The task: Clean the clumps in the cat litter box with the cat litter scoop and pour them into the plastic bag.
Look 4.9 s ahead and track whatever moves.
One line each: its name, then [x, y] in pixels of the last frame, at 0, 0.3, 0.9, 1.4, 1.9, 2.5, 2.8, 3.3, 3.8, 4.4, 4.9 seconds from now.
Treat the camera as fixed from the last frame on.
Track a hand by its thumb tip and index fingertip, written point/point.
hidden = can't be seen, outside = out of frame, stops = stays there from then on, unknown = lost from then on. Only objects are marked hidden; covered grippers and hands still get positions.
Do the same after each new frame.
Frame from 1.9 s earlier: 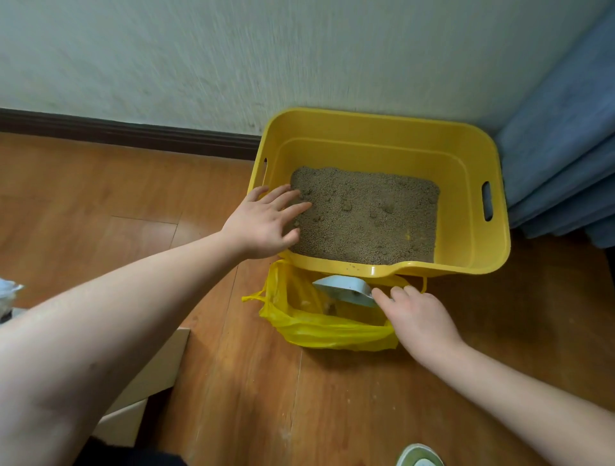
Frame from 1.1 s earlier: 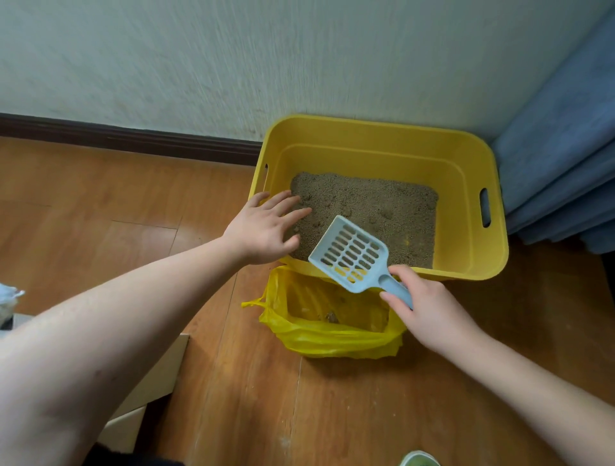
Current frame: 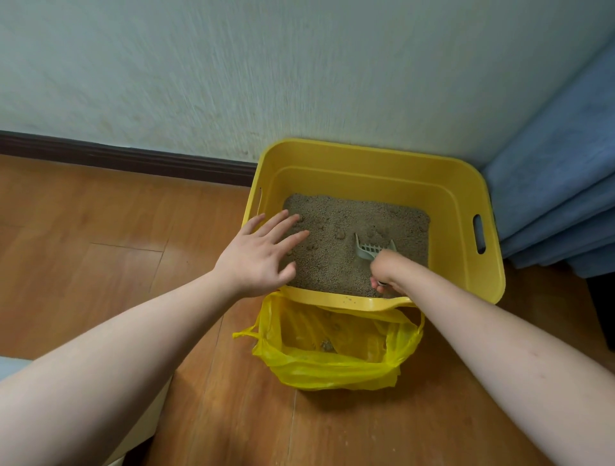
light blue litter scoop: [373, 252] [385, 234] [389, 226] [401, 222] [407, 229] [364, 267] [354, 319] [348, 329] [392, 242] [313, 266] [341, 243]
right hand: [377, 273]/[376, 275] [389, 262]/[387, 252] [390, 249]/[384, 249] [409, 252]/[408, 251] [418, 260]/[418, 250] [391, 304]/[382, 279] [385, 344]/[378, 318] [414, 343]/[386, 327] [415, 268]/[420, 266] [324, 275]/[316, 283] [334, 256]/[328, 253]

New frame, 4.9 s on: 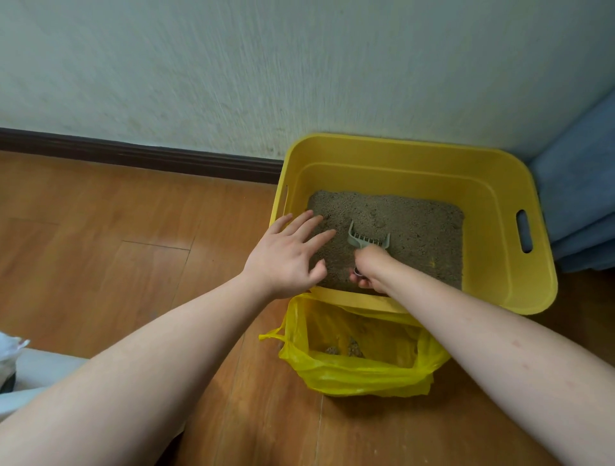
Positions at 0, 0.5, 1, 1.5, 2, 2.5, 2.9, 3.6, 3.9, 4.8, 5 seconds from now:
light blue litter scoop: [369, 242] [377, 223] [383, 224] [390, 234] [392, 257] [384, 318] [382, 338] [390, 259] [349, 268] [332, 239] [329, 230]
left hand: [323, 259]/[330, 229] [321, 258]/[328, 227] [322, 256]/[330, 226] [322, 257]/[331, 225] [321, 257]/[329, 225] [320, 258]/[329, 226] [320, 259]/[328, 226] [321, 257]/[324, 229] [320, 251]/[314, 208] [315, 249]/[306, 207] [314, 247]/[306, 207]
right hand: [362, 256]/[355, 253] [376, 235]/[371, 246] [379, 246]/[379, 258] [388, 266]/[389, 274] [395, 296]/[397, 305] [410, 359]/[409, 346] [451, 364]/[426, 342] [407, 301]/[405, 293] [370, 278]/[363, 281] [334, 263]/[327, 260] [327, 254]/[321, 252]

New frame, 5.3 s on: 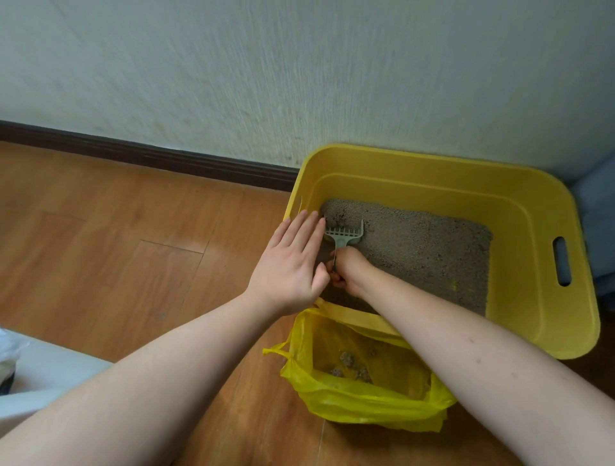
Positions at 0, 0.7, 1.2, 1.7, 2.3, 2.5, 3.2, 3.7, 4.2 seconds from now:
light blue litter scoop: [344, 233] [358, 233] [368, 255] [393, 299] [389, 371] [388, 370] [392, 300] [366, 255] [369, 236]
right hand: [339, 260]/[328, 256] [365, 261]/[356, 272] [375, 284]/[367, 296] [409, 342]/[400, 358] [466, 410]/[441, 383] [467, 405]/[441, 378] [409, 332]/[391, 336] [365, 279]/[353, 277] [370, 260]/[358, 257]

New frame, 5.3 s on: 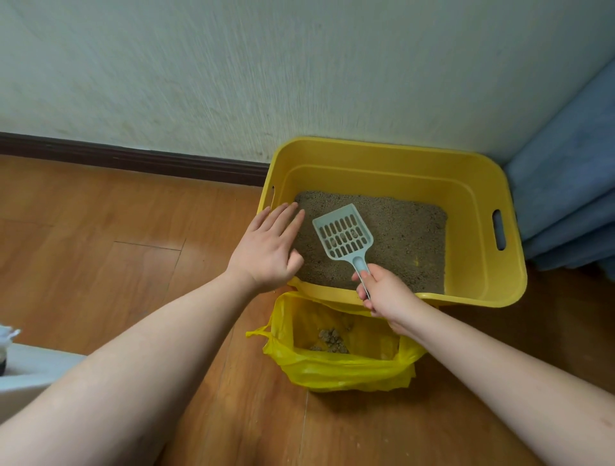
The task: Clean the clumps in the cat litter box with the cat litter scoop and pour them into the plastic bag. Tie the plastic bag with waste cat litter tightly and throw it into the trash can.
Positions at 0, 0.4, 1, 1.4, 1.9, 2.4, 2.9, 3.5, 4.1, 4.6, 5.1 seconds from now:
light blue litter scoop: [348, 242] [359, 251] [357, 320] [359, 307] [390, 251] [346, 241] [351, 250] stops
yellow plastic bag: [338, 346] [338, 346] [338, 346] [338, 346] [338, 346] [338, 346] [338, 346] [338, 346] [345, 345] [357, 359] outside
left hand: [298, 249]/[300, 213] [297, 248]/[300, 212] [298, 249]/[300, 213] [297, 249]/[299, 215] [298, 250]/[298, 218] [298, 252]/[298, 219] [299, 254]/[301, 223] [297, 360]/[304, 335] [266, 360]/[271, 326] [284, 374]/[289, 365] outside
right hand: [362, 269]/[351, 279] [376, 285]/[364, 295] [429, 351]/[409, 335] [431, 332]/[414, 315] [413, 242]/[414, 248] [368, 235]/[371, 243] [388, 229]/[377, 223] [439, 329]/[435, 329] [421, 320]/[422, 310] [438, 344]/[433, 347] outside

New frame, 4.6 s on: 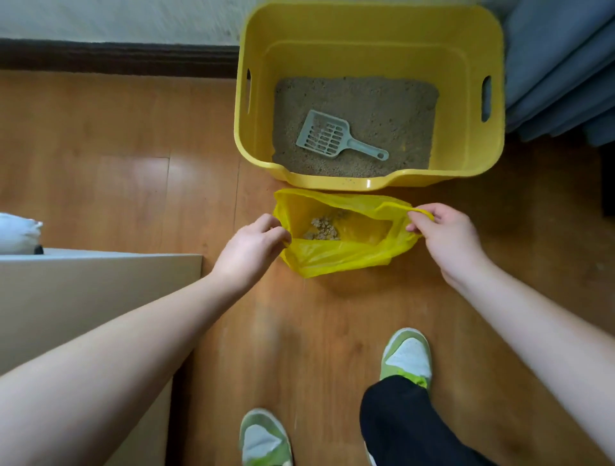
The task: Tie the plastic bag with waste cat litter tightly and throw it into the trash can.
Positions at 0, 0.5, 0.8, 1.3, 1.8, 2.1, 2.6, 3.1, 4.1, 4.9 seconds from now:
yellow plastic bag: [341, 233] [407, 313] hidden hidden hidden hidden hidden hidden hidden hidden
left hand: [281, 249]/[284, 243] [249, 300]/[248, 295] unknown
right hand: [410, 212]/[405, 215] [503, 250]/[487, 247] unknown

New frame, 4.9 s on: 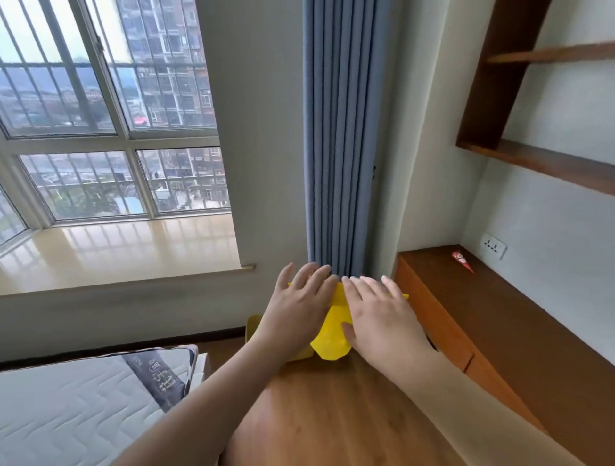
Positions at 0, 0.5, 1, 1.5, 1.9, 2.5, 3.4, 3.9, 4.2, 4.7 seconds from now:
yellow plastic bag: [332, 327] outside outside hidden hidden hidden hidden outside outside outside
left hand: [325, 303]/[332, 280] [512, 435]/[527, 377] outside unknown
right hand: [348, 321]/[348, 283] [557, 447]/[557, 382] outside unknown

